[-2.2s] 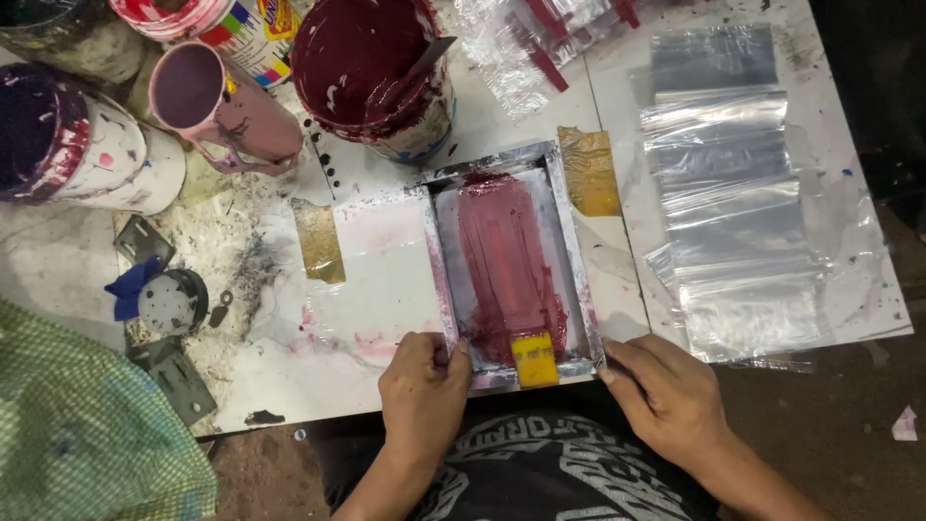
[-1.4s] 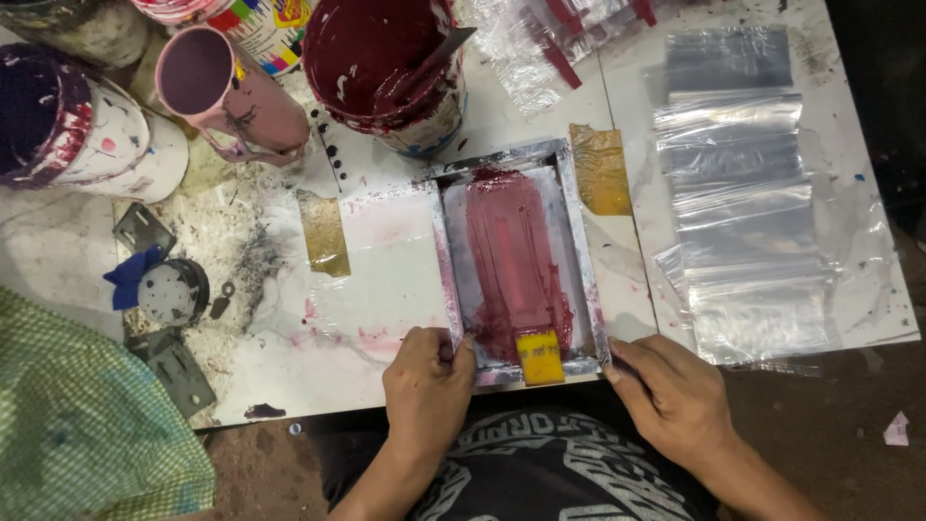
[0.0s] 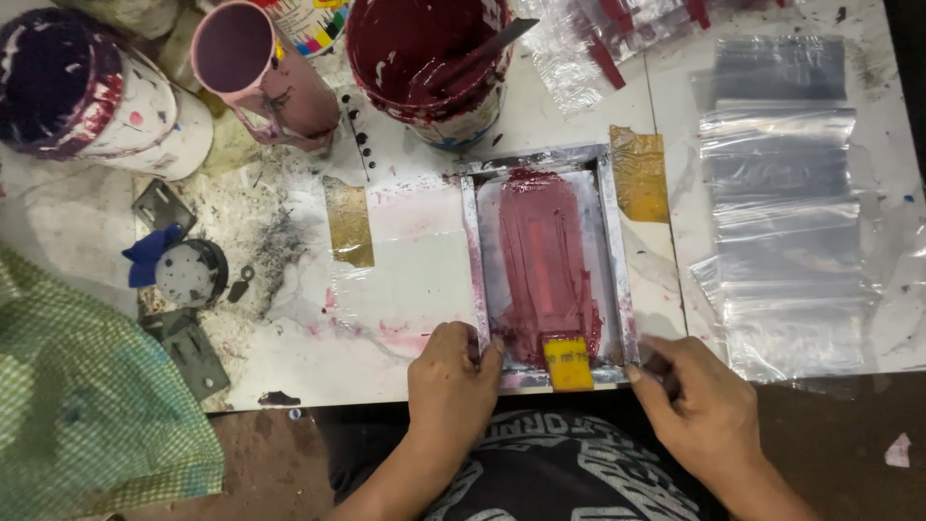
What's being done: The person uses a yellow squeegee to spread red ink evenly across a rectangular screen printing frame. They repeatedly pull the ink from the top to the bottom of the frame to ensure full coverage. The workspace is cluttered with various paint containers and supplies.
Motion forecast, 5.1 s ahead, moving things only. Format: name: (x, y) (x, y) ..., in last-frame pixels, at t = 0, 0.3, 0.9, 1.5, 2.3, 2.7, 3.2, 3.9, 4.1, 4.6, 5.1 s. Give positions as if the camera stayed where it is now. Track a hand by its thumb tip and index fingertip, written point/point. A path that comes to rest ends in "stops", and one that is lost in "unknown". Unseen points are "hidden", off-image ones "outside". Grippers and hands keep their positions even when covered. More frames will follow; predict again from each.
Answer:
ink-covered stirring stick: (485, 55) (485, 55) (485, 55) (485, 55) (485, 55) (485, 55) (465, 45) (466, 23) (455, 31) (451, 26) (570, 5)
left hand: (491, 345)/(473, 352) (501, 346)/(471, 288) (488, 327)/(479, 298) (492, 321)/(481, 290) (489, 317)/(482, 286) (485, 312)/(484, 282) (493, 313)/(484, 266) (501, 324)/(482, 271) (500, 330)/(484, 274) (500, 328)/(482, 277) (498, 332)/(483, 283)
right hand: (637, 372)/(647, 342) (637, 376)/(655, 332) (638, 371)/(637, 340) (622, 356)/(629, 346) (631, 360)/(630, 346) (607, 299)/(614, 245) (457, 43)/(459, 20) (456, 17)/(471, 10) (446, 14)/(453, 2) (439, 3)/outside outside

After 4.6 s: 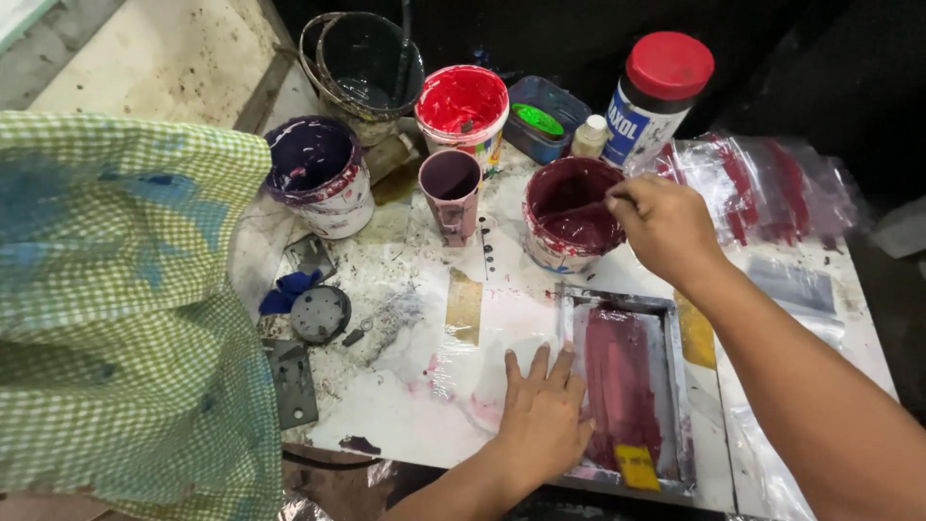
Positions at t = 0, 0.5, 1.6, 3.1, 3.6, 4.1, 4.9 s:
ink-covered stirring stick: (595, 207) (678, 219) (669, 227) (707, 352) (695, 369) stops
right hand: (613, 200)/(608, 195) (747, 224)/(735, 221) (728, 265)/(729, 261) (783, 392)/(772, 384) (771, 402)/(761, 396) (768, 393)/(756, 388) (770, 389)/(757, 384)

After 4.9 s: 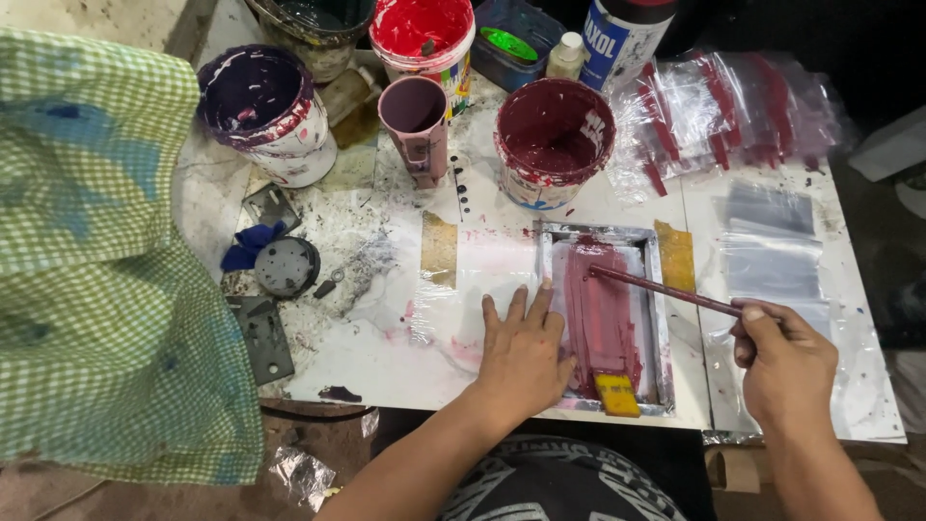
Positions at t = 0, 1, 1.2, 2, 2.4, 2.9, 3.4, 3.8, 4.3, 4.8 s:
yellow squeegee: (616, 395) (616, 395) (616, 395) (616, 395) (616, 395) (616, 395) (616, 395) (616, 395) (615, 392) (620, 369)
ink-covered stirring stick: (673, 292) (674, 292) (673, 292) (674, 292) (691, 285) (682, 172) (579, 162) (597, 155) stops
left hand: (574, 360)/(557, 321) (574, 359)/(556, 321) (574, 359)/(558, 320) (575, 359)/(558, 318) (575, 360)/(558, 321) (573, 359)/(558, 325) (570, 361)/(557, 318) (571, 362)/(557, 317) (569, 359)/(555, 320) (575, 387)/(554, 326)
right hand: (749, 310)/(737, 306) (750, 311)/(741, 300) (749, 311)/(739, 300) (751, 312)/(739, 302) (760, 319)/(752, 314) (778, 212)/(776, 208) (605, 139)/(615, 144) (618, 157)/(635, 114) (620, 430)/(622, 381) (624, 373)/(623, 366)

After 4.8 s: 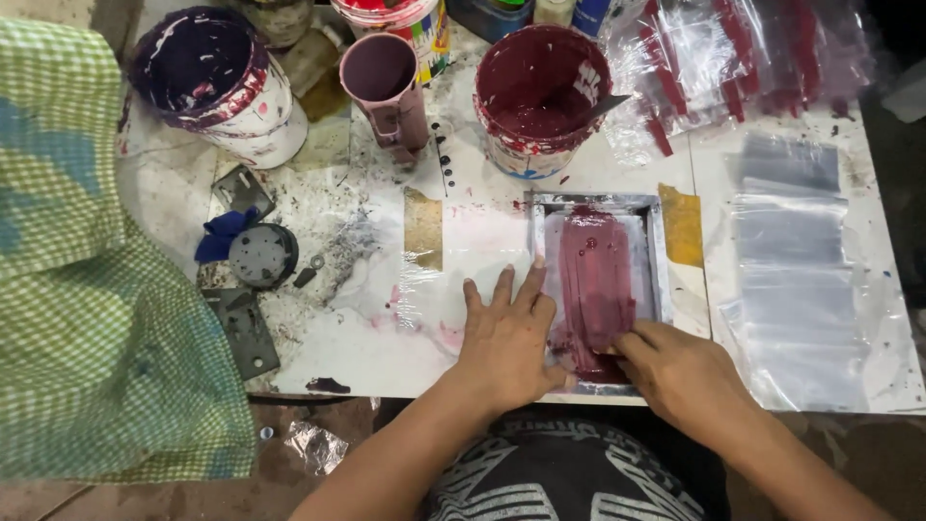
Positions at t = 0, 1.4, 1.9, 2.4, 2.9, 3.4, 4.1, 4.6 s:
yellow squeegee: (619, 352) (598, 307) (584, 269) (593, 217) (607, 359) (600, 260) (585, 219) (614, 352)
left hand: (570, 374)/(547, 309) (564, 396)/(545, 317) stops
right hand: (623, 356)/(622, 349) (615, 317)/(609, 318) (589, 269)/(582, 269) (603, 219)/(596, 216) (633, 371)/(614, 357) (609, 269)/(610, 259) (591, 226)/(590, 218) (620, 356)/(615, 349)

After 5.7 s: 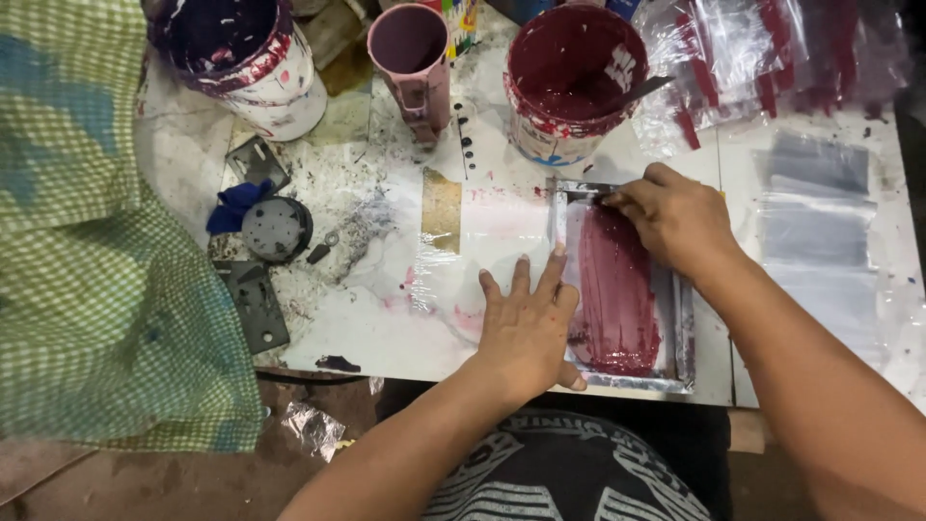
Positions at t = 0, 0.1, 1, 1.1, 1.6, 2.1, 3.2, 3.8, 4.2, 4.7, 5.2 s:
yellow squeegee: (618, 200) (616, 213) (621, 276) (620, 276) (619, 201) (631, 340) (615, 222) (617, 362) (623, 372) stops
left hand: (580, 388)/(563, 307) (580, 388)/(564, 309) (580, 388)/(564, 309) (580, 388)/(564, 309) (580, 388)/(564, 307) (584, 387)/(562, 307) (579, 386)/(563, 309) (583, 386)/(564, 301) (581, 359)/(563, 297) (581, 291)/(547, 272) (583, 286)/(552, 294)
right hand: (623, 204)/(623, 200) (619, 218)/(619, 215) (627, 283)/(629, 277) (629, 285)/(630, 275) (625, 209)/(623, 198) (648, 345)/(644, 340) (618, 231)/(611, 225) (629, 385)/(616, 364) (726, 338)/(725, 324) (711, 291)/(716, 302) (717, 292)/(720, 299)

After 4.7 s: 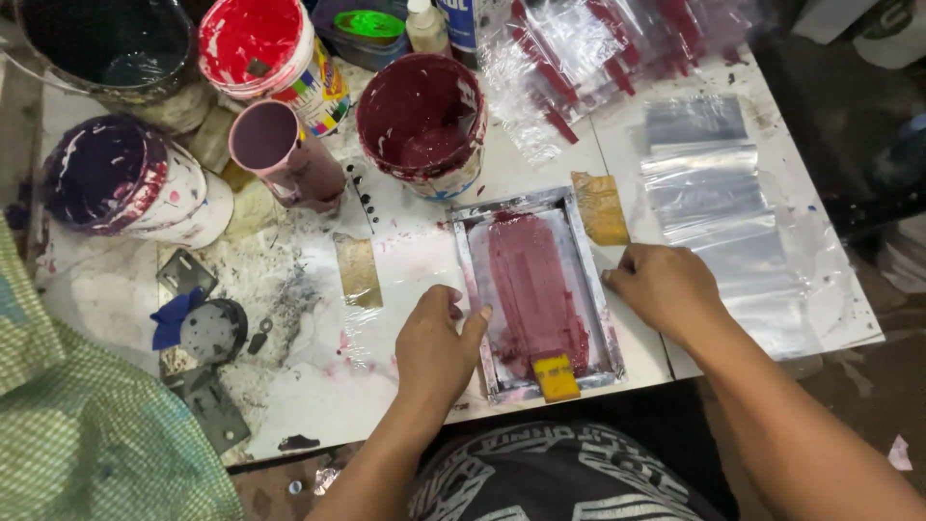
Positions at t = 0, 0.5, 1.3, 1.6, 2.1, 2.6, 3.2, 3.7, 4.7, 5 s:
rectangular screen printing frame: (535, 295) (536, 294) (537, 293) (537, 294) (539, 289) (480, 308) (448, 320) (451, 322) (476, 313) (483, 309)
yellow squeegee: (556, 378) (556, 378) (556, 378) (556, 378) (552, 380) (495, 403) (469, 411) (473, 410) (494, 399) (501, 395)
left hand: (488, 314)/(457, 303) (489, 308)/(468, 322) (477, 310)/(467, 319) (478, 310)/(466, 312) (473, 306)/(463, 312) (419, 332)/(402, 337) (384, 343)/(365, 362) (388, 344)/(371, 365) (412, 329)/(402, 344) (417, 327)/(408, 340)
right hand: (612, 277)/(624, 284) (614, 279)/(625, 282) (614, 283)/(624, 285) (614, 279)/(622, 279) (615, 279)/(624, 284) (623, 273)/(621, 265) (644, 312)/(621, 282) (645, 315)/(618, 289) (608, 334)/(613, 300) (585, 380)/(580, 353)

